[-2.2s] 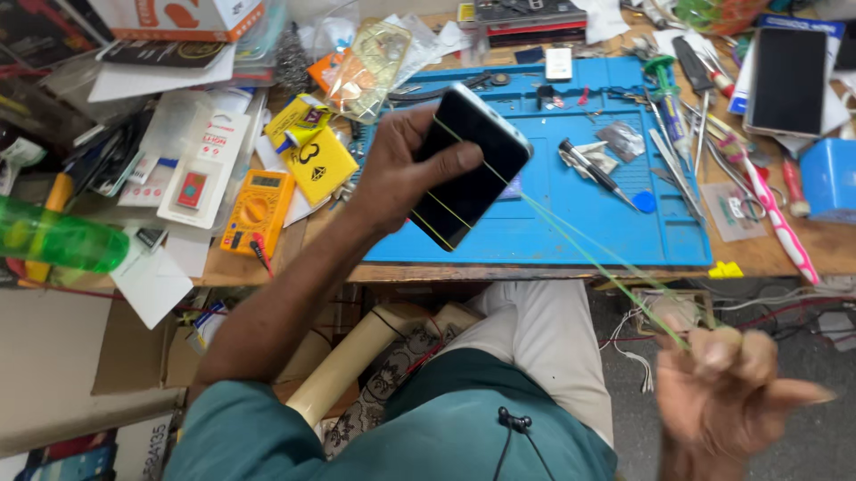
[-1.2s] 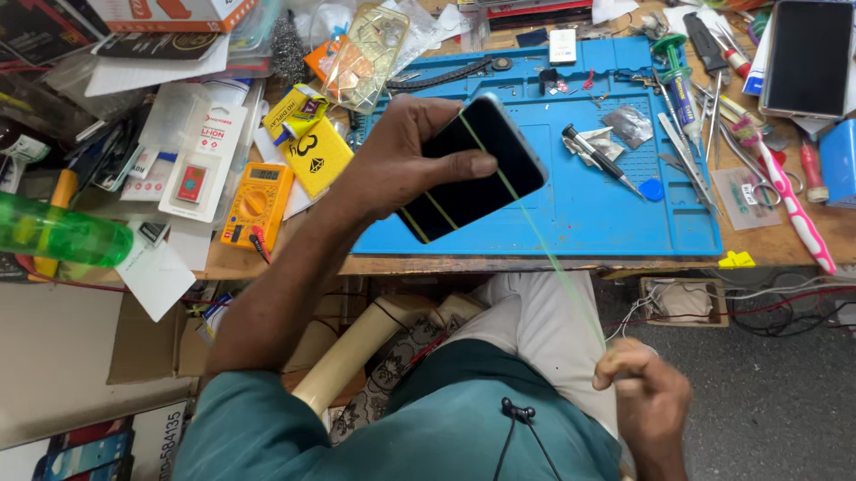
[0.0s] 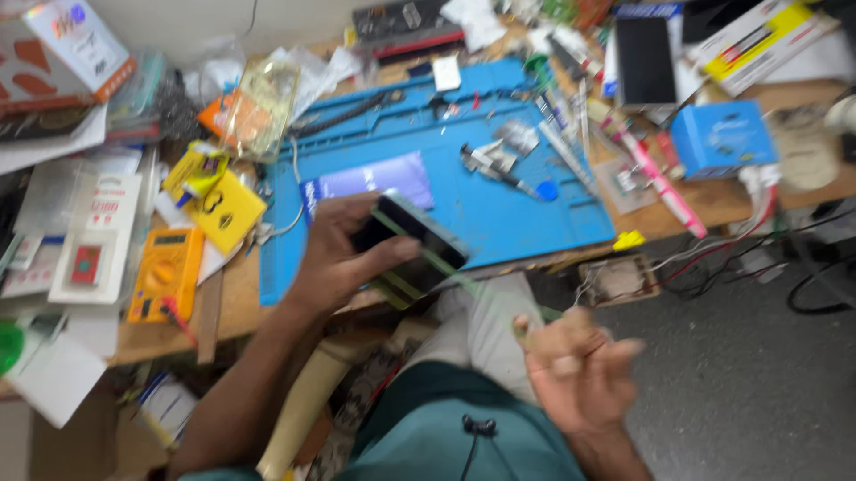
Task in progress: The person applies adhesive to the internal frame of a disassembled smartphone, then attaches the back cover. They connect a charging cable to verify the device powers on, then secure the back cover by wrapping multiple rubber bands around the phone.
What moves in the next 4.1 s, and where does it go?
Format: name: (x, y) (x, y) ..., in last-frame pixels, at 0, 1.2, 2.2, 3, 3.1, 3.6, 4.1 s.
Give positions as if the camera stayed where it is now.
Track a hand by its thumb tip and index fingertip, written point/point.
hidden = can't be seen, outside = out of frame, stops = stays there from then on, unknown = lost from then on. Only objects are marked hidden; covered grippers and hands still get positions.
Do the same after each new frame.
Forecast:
teal smartphone: (408, 250) (457, 281) (492, 273) (470, 265) (461, 255) (461, 250) (417, 220)
green rubber band: (461, 278) (490, 237) (477, 215) (462, 207) (451, 199) (452, 195) (415, 153)
left hand: (423, 247)/(424, 226) (474, 243)/(484, 204) (436, 226)/(445, 195) (443, 231)/(451, 210) (436, 224)/(445, 204) (435, 213)/(446, 195) (395, 174)/(412, 164)
right hand: (630, 347)/(578, 351) (528, 250)/(527, 225) (515, 277)/(507, 236) (511, 247)/(510, 218) (513, 263)/(513, 240) (500, 281)/(505, 254) (593, 99)/(597, 85)

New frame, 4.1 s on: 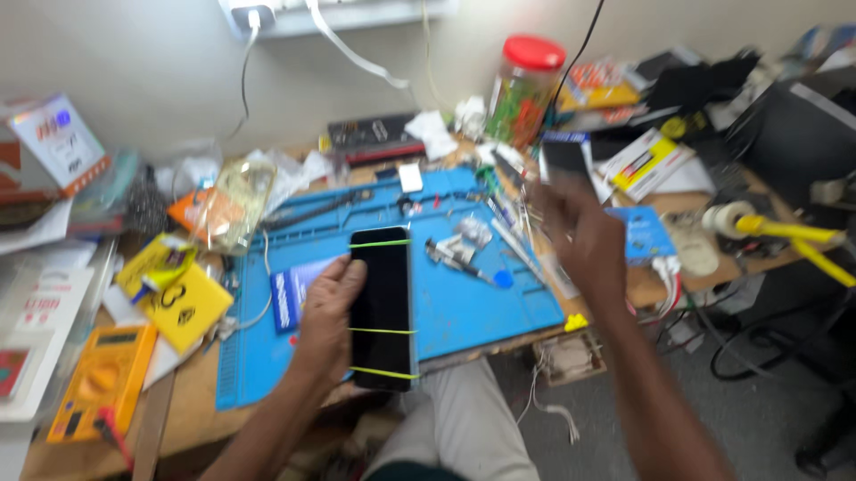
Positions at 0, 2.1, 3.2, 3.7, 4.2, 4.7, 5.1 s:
teal smartphone: (383, 307) (335, 284) stops
clear plastic jar of rubber bands: (522, 99) (424, 222) (424, 222) (446, 199) (466, 204) (488, 202) (487, 212)
red jar lid: (534, 53) (500, 110) (503, 152) stops
left hand: (361, 265)/(376, 253) (437, 274)/(370, 190) (460, 267)/(407, 171) (470, 253)/(417, 153) (482, 255)/(447, 157) (494, 261)/(456, 155) (497, 263)/(461, 160)
right hand: (533, 200)/(534, 188) (493, 143)/(488, 95) (448, 199)/(442, 186) (506, 132)/(503, 124) (488, 191)/(472, 179) (495, 177)/(487, 158) (518, 193)/(513, 192)

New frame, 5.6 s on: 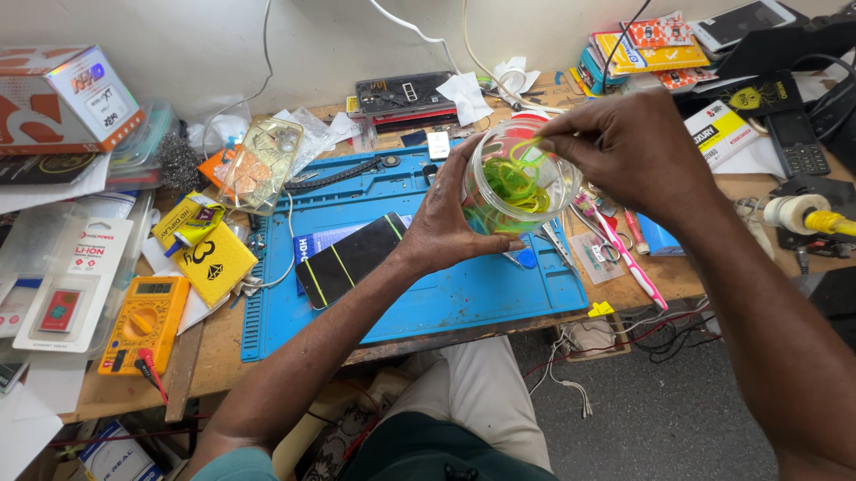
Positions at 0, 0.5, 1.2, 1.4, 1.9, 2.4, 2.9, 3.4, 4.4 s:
teal smartphone: (352, 261) (352, 261) (352, 261) (352, 261) (352, 261) (343, 262) (366, 262) (397, 254) (372, 243)
clear plastic jar of rubber bands: (518, 180) (569, 59) (575, 103) (529, 99) stops
green rubber band: (393, 226) (393, 226) (393, 226) (393, 226) (393, 226) (376, 241) hidden hidden (400, 317)
yellow rubber band: hidden hidden hidden (554, 191) (561, 187) (490, 264) (412, 259) (455, 202) (410, 278)
small bunch of green rubber bands: (531, 147) outside (550, 198) (544, 219) (485, 253) stops
left hand: (520, 248)/(481, 134) (561, 104)/(516, 22) (549, 117)/(548, 94) (553, 197)/(554, 181) (474, 191)/(475, 171) (325, 315)/(294, 260) (373, 269)/(352, 236) (401, 241)/(398, 222) (337, 184)/(346, 169)
right hand: (549, 147)/(549, 130) outside (558, 191)/(552, 189) (563, 196)/(558, 193) (576, 204)/(577, 201) (500, 269)/(497, 262) (416, 272)/(409, 250) (468, 202)/(473, 188) (445, 333)/(447, 323)

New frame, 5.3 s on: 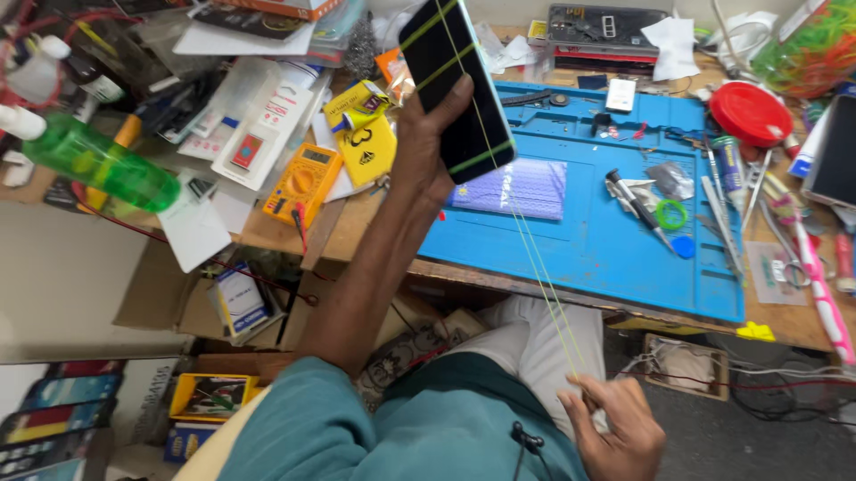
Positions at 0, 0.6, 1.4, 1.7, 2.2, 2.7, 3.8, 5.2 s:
teal smartphone: (457, 87) (484, 165) (567, 270) (577, 297) (574, 286) (543, 223) (579, 230) (608, 225)
green rubber band: (479, 159) (507, 252) (534, 321) (533, 351) (542, 351) (557, 279) (561, 291) (583, 283)
yellow rubber band: (535, 261) (542, 309) (598, 280) (606, 304) (599, 293) (564, 216) (602, 232) (630, 227)
small bunch of green rubber bands: (670, 214) (670, 214) (670, 214) (670, 214) (670, 214) (670, 214) (678, 212) (771, 208)
left hand: (470, 92)/(468, 81) (492, 190)/(492, 159) (567, 293)/(574, 240) (578, 304)/(593, 256) (579, 278)/(590, 248) (544, 210)/(541, 187) (557, 179)/(623, 196) (598, 175)/(650, 200)
right hand: (566, 393)/(580, 375) (716, 341)/(573, 274) (699, 237)/(667, 225) (677, 215)/(664, 206) (687, 186)/(668, 181) (597, 294)/(608, 285) (685, 221)/(686, 218) (802, 212)/(794, 210)

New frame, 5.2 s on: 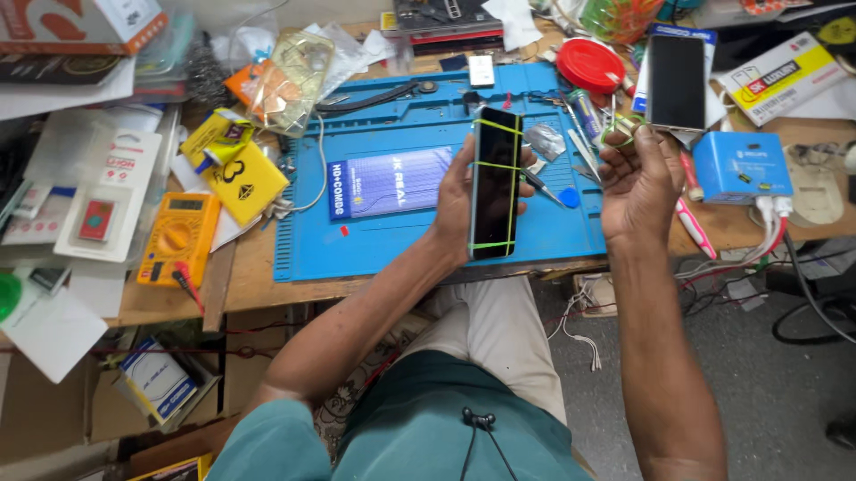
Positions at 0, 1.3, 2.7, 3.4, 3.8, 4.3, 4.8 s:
teal smartphone: (496, 183) (515, 176) (505, 177) (497, 179) (494, 178) (508, 178) (507, 191)
green rubber band: (491, 244) (508, 234) (498, 237) (498, 237) (497, 235) stops
yellow-green rubber band: hidden hidden (542, 112) (496, 107) (498, 124) (512, 124) (531, 122)
left hand: (471, 139)/(523, 150) (497, 142)/(502, 93) (478, 131)/(490, 116) (480, 141)/(486, 108) (471, 129)/(480, 109) (489, 136)/(497, 108) (513, 159)/(515, 116)
right hand: (642, 129)/(637, 128) (543, 166)/(545, 149) (546, 117)/(548, 105) (503, 139)/(512, 131) (510, 154)/(489, 133) (539, 140)/(550, 101) (552, 150)/(537, 127)

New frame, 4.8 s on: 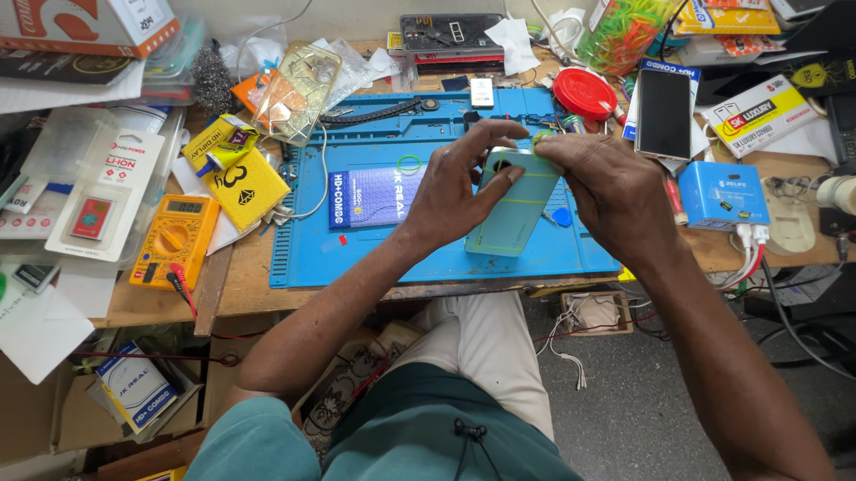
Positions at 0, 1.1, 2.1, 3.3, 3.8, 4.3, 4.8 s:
teal smartphone: (512, 203) (481, 163) (412, 91) (477, 214) (426, 155) (509, 232) (511, 283)
green rubber band: (495, 246) (490, 232) (436, 149) hidden (446, 233) hidden hidden
yellow-green rubber band: (539, 138) (483, 196) (472, 247) (560, 250) (497, 276) (529, 287) (545, 275)
left hand: (520, 172)/(523, 131) (473, 104)/(474, 86) (425, 102)/(407, 81) (485, 248)/(457, 194) (435, 177)/(426, 139) (489, 269)/(472, 207) (488, 303)/(498, 260)
right hand: (558, 165)/(545, 142) (515, 253)/(523, 223) (499, 373)/(511, 340) (636, 301)/(523, 254) (609, 308)/(550, 303) (672, 273)/(519, 263) (661, 262)/(546, 254)

